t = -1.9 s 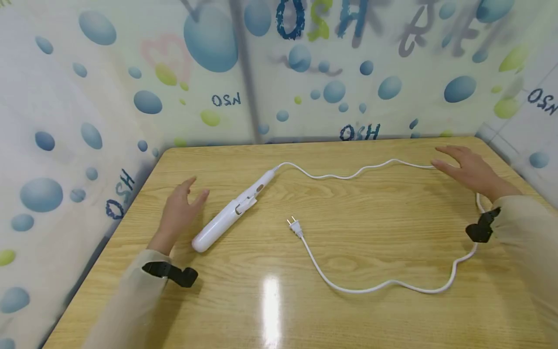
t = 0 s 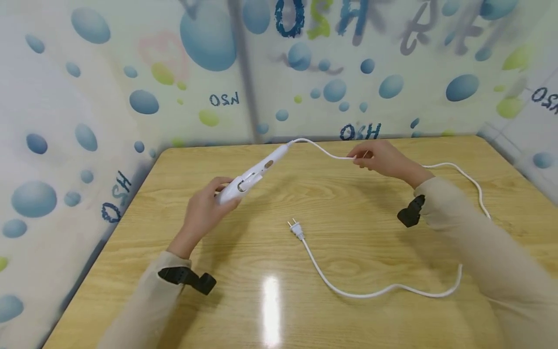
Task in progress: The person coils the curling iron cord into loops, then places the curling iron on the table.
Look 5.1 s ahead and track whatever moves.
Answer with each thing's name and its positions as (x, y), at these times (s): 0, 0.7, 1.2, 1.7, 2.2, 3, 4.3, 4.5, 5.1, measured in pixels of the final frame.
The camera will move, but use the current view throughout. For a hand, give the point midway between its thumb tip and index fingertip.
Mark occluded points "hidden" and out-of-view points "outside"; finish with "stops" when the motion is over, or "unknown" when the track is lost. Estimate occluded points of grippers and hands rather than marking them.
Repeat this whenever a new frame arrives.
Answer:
white curling iron with cord: (248, 181) (284, 149) (306, 147) (307, 186) (305, 202) (294, 177) (297, 197) (302, 207) (293, 190)
left hand: (232, 190) (266, 157) (283, 158) (283, 190) (284, 203) (277, 185) (274, 201) (276, 208) (274, 197)
right hand: (347, 160) (392, 148) (373, 174) (342, 177) (343, 155) (336, 149) (350, 176) (346, 179) (341, 160)

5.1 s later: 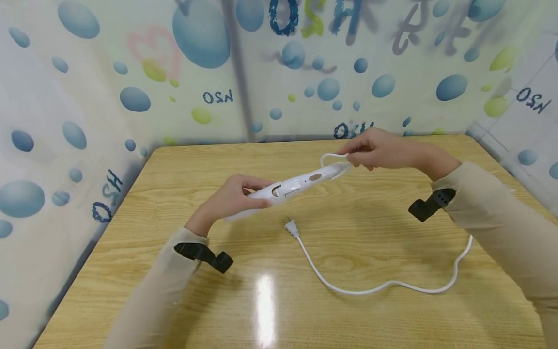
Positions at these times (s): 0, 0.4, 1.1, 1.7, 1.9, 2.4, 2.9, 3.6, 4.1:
white curling iron with cord: (289, 187) (283, 173) (272, 151) (288, 179) (293, 191) (295, 213) (295, 212) (289, 178) (278, 154)
left hand: (269, 194) (267, 182) (256, 164) (267, 187) (269, 199) (269, 215) (272, 214) (270, 187) (262, 166)
right hand: (335, 157) (330, 151) (340, 160) (342, 177) (342, 180) (331, 173) (335, 168) (339, 158) (342, 154)

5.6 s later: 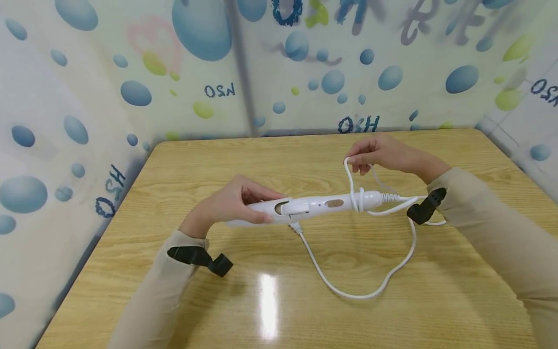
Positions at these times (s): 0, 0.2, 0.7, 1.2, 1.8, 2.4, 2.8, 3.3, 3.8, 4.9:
white curling iron with cord: (299, 208) (303, 215) (300, 210) (298, 191) (283, 161) (282, 150) (295, 169) (298, 198) (303, 216) (293, 175)
left hand: (273, 209) (276, 216) (276, 212) (277, 198) (266, 172) (264, 163) (271, 180) (271, 202) (274, 216) (273, 184)

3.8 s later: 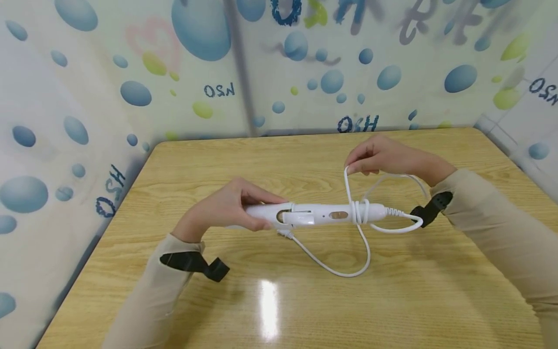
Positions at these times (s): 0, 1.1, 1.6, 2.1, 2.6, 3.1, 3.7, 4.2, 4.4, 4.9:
white curling iron with cord: (303, 215) (293, 174) (279, 155) (276, 146) (288, 160) (296, 192) (305, 224) (301, 217) (294, 207) (285, 192)
left hand: (274, 215) (272, 184) (262, 166) (256, 160) (265, 172) (269, 198) (276, 223) (273, 217) (267, 209) (261, 198)
right hand: (343, 170) (338, 166) (343, 158) (351, 170) (349, 171) (346, 161) (336, 171) (334, 169) (339, 167) (342, 171)

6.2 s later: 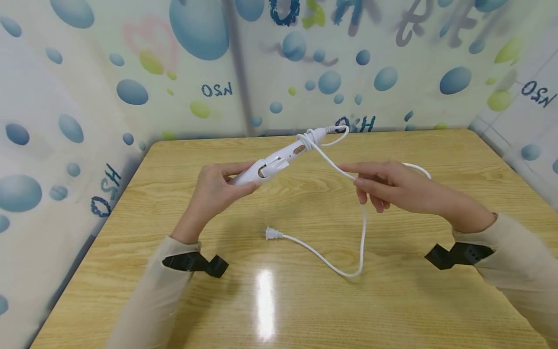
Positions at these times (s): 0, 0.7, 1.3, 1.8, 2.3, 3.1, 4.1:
white curling iron with cord: (275, 163) (270, 162) (262, 150) (281, 165) (289, 201) (288, 216) (270, 186)
left hand: (252, 174) (251, 171) (242, 163) (258, 176) (264, 206) (263, 216) (247, 194)
right hand: (342, 177) (345, 183) (348, 188) (331, 193) (330, 183) (330, 159) (363, 177)

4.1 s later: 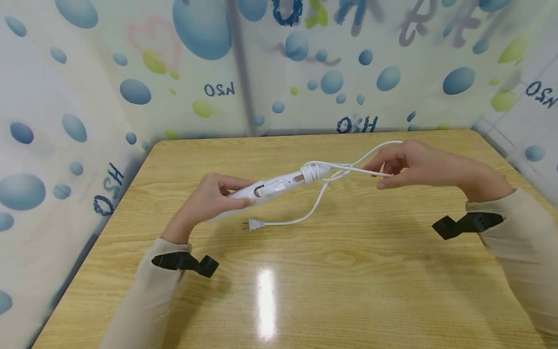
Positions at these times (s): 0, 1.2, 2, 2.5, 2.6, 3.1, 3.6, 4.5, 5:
white curling iron with cord: (272, 186) (271, 169) (287, 185) (261, 153) (261, 152) (280, 174) (286, 204) (291, 235) (283, 210)
left hand: (249, 194) (251, 180) (266, 189) (244, 163) (242, 163) (256, 183) (260, 208) (266, 231) (260, 212)
right hand: (365, 177) (352, 185) (331, 162) (346, 189) (347, 191) (344, 185) (325, 179) (321, 176) (338, 184)

